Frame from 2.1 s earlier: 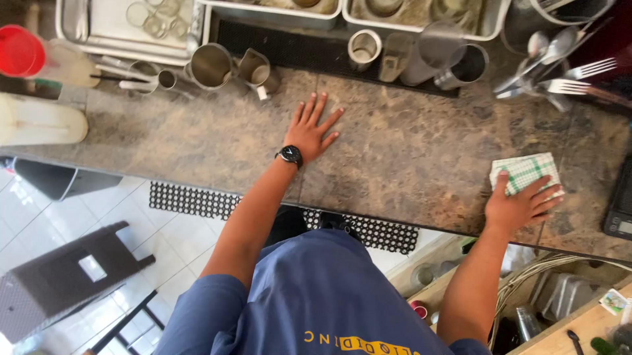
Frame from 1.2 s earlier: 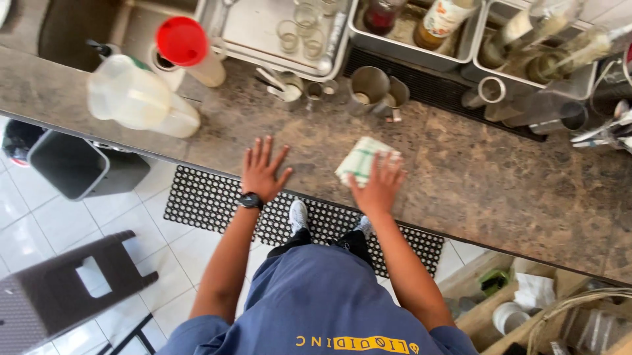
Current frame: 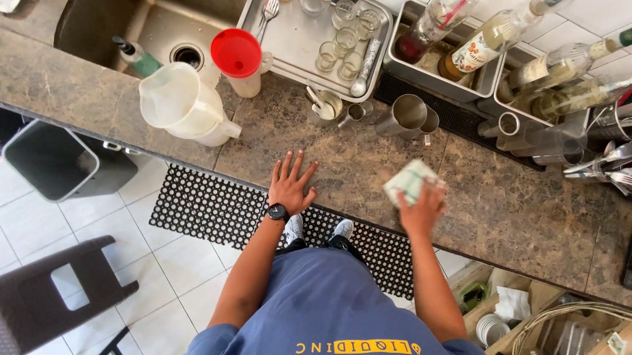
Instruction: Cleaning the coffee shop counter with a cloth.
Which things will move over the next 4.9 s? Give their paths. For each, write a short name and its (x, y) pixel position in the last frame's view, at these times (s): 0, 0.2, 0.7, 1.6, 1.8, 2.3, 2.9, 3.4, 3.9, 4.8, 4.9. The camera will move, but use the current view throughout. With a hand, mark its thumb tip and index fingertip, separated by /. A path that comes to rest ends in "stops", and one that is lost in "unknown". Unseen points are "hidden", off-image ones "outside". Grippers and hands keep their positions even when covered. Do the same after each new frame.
green and white checked cloth: (413, 183) (399, 175) (324, 167) (279, 144) (278, 141) (291, 154) (300, 148) (284, 160) (365, 191) (386, 189) (375, 193)
left hand: (313, 187)/(317, 162) (316, 190)/(318, 162) (328, 182)/(318, 164) (304, 152)/(292, 127) (303, 147)/(292, 123) (313, 166)/(305, 140) (322, 162)/(313, 134) (307, 170)/(298, 143) (370, 199)/(369, 170) (324, 178)/(318, 149) (323, 177)/(317, 148)
right hand: (400, 188)/(427, 175) (385, 178)/(413, 170) (404, 184)/(422, 172) (405, 186)/(423, 174) (405, 185)/(423, 173) (407, 184)/(425, 172) (407, 182)/(425, 172) (406, 185)/(426, 173) (395, 189)/(415, 173) (357, 202)/(381, 173) (351, 208)/(366, 180)

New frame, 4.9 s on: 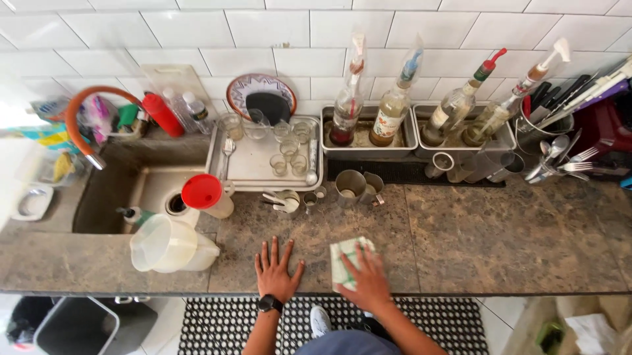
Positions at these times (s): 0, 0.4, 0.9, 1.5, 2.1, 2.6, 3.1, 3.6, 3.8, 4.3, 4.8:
green and white checked cloth: (354, 261) (460, 239) (444, 252) (427, 257) (489, 229) (551, 242) (476, 249) (493, 216) (483, 251) (486, 221) (552, 225)
left hand: (303, 263)/(290, 239) (304, 261)/(290, 237) (304, 260)/(290, 236) (309, 259)/(297, 236) (356, 261)/(339, 238) (362, 259)/(344, 238) (361, 259)/(341, 238) (359, 258)/(337, 238) (357, 257)/(337, 236) (359, 258)/(340, 238) (355, 254)/(336, 235)
right hand: (337, 284)/(342, 252) (434, 238)/(460, 224) (421, 266)/(439, 241) (411, 269)/(419, 243) (467, 233)/(485, 215) (533, 242)/(551, 231) (461, 269)/(465, 240) (474, 231)/(491, 210) (469, 267)/(473, 241) (466, 229)/(479, 206) (534, 226)/(552, 211)

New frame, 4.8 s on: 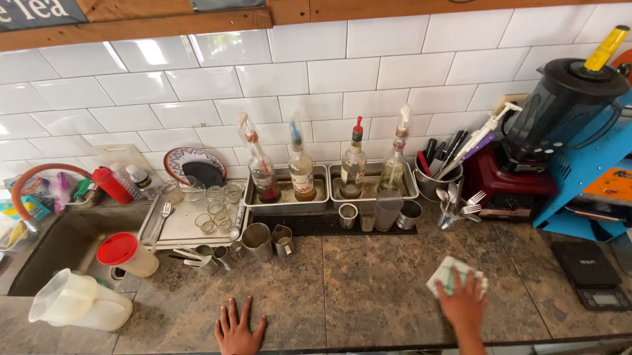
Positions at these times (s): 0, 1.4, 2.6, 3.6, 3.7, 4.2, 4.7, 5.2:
green and white checked cloth: (456, 279) (370, 309) (381, 278) (417, 272) (416, 270) (410, 261) (388, 288) (392, 268)
left hand: (266, 318)/(248, 299) (267, 320)/(249, 298) (272, 313)/(259, 292) (274, 315)/(261, 294) (275, 314)/(262, 293) stops
right hand: (438, 282)/(457, 265) (354, 325)/(361, 298) (363, 284)/(377, 263) (398, 277)/(417, 263) (396, 275)/(415, 260) (393, 268)/(409, 253) (372, 301)/(383, 278) (378, 282)/(391, 261)

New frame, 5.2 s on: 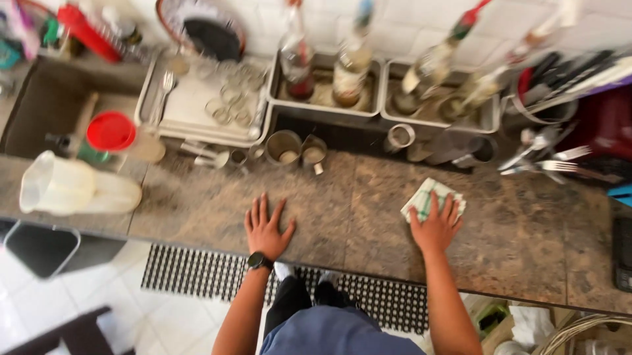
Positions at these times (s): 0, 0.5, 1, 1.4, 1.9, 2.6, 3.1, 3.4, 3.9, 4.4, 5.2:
green and white checked cloth: (433, 202) (360, 214) (345, 221) (343, 223) (342, 230) (362, 207) (372, 204) (372, 204) (372, 204) (372, 204) (300, 172)
large steel pitcher: (283, 149) (283, 149) (283, 149) (283, 149) (283, 149) (283, 149) (283, 149) (289, 163) (261, 194) (240, 196) (240, 196)
small steel pitcher with handle: (314, 153) (314, 153) (314, 153) (314, 153) (314, 153) (314, 153) (314, 153) (319, 168) (318, 197) (276, 194) (276, 194)
left hand: (294, 221)/(285, 199) (295, 223)/(286, 201) (292, 230)/(285, 205) (290, 235)/(283, 209) (291, 238)/(282, 211) (291, 227)/(276, 207) (304, 179)/(285, 158) (301, 179)/(287, 180) (275, 209)/(258, 210) (257, 216)/(227, 217) (256, 221)/(235, 214)
right hand: (410, 211)/(433, 193) (341, 228)/(356, 203) (325, 232)/(340, 211) (325, 231)/(341, 212) (325, 244)/(334, 219) (343, 218)/(352, 196) (330, 198)/(334, 182) (315, 194)/(315, 193) (327, 214)/(330, 225) (328, 204)/(337, 185) (302, 194)/(285, 178)

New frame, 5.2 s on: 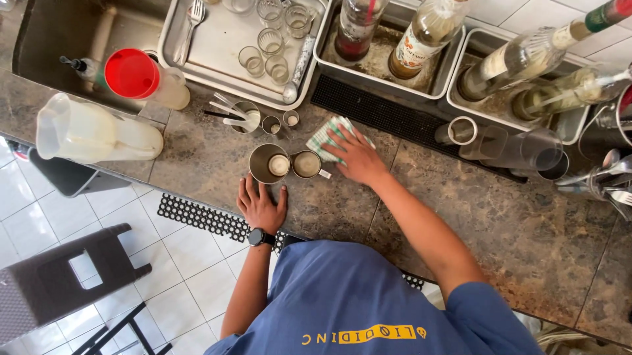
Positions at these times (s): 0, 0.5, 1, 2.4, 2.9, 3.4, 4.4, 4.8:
green and white checked cloth: (339, 140) (367, 142) (362, 152) (386, 157) (381, 174) (440, 211) (418, 216) (418, 218)
large steel pitcher: (269, 164) (269, 164) (269, 164) (269, 164) (269, 164) (269, 164) (327, 139) (321, 136)
small steel pitcher with handle: (307, 164) (307, 164) (307, 164) (307, 164) (307, 164) (307, 164) (358, 156) (357, 160)
left hand: (286, 188)/(265, 178) (288, 188)/(267, 177) (288, 188)/(267, 178) (292, 189)/(272, 179) (289, 191)/(270, 181) (290, 190)/(261, 159) (340, 162)/(312, 147) (365, 196)/(347, 190)
right hand: (337, 164)/(322, 145) (368, 157)/(361, 140) (362, 163)/(369, 155) (385, 175)/(386, 154) (354, 187)/(369, 162) (412, 210)/(438, 193) (391, 217)/(413, 204) (391, 217)/(413, 205)

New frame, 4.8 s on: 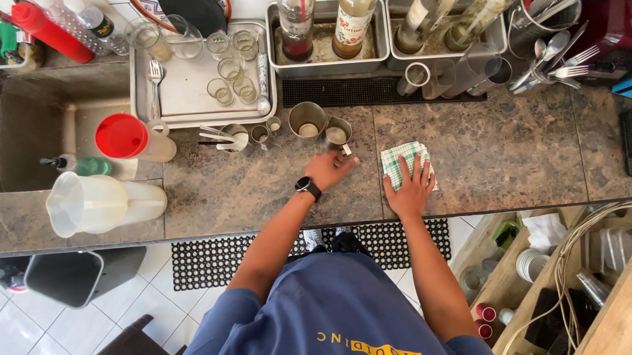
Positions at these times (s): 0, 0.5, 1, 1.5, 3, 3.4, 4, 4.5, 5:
green and white checked cloth: (408, 166) (406, 168) (423, 178) (385, 188) (406, 180) (411, 146) (549, 176) (472, 175) (456, 148)
small steel pitcher with handle: (338, 132) (333, 119) (332, 116) (337, 114) stops
left hand: (356, 161)/(339, 165) (345, 144)/(332, 151) (343, 146)/(323, 144) (333, 191)/(326, 165) (331, 189)/(331, 169) (336, 189)/(335, 168) (343, 184)/(339, 163) (359, 185)/(343, 164) (358, 188)/(343, 168)
right hand: (386, 174)/(400, 157) (383, 178)/(398, 158) (398, 193)/(417, 168) (367, 204)/(371, 181) (397, 194)/(400, 171) (401, 166)/(406, 158) (526, 169)/(548, 157) (459, 190)/(477, 173) (430, 159)/(448, 142)

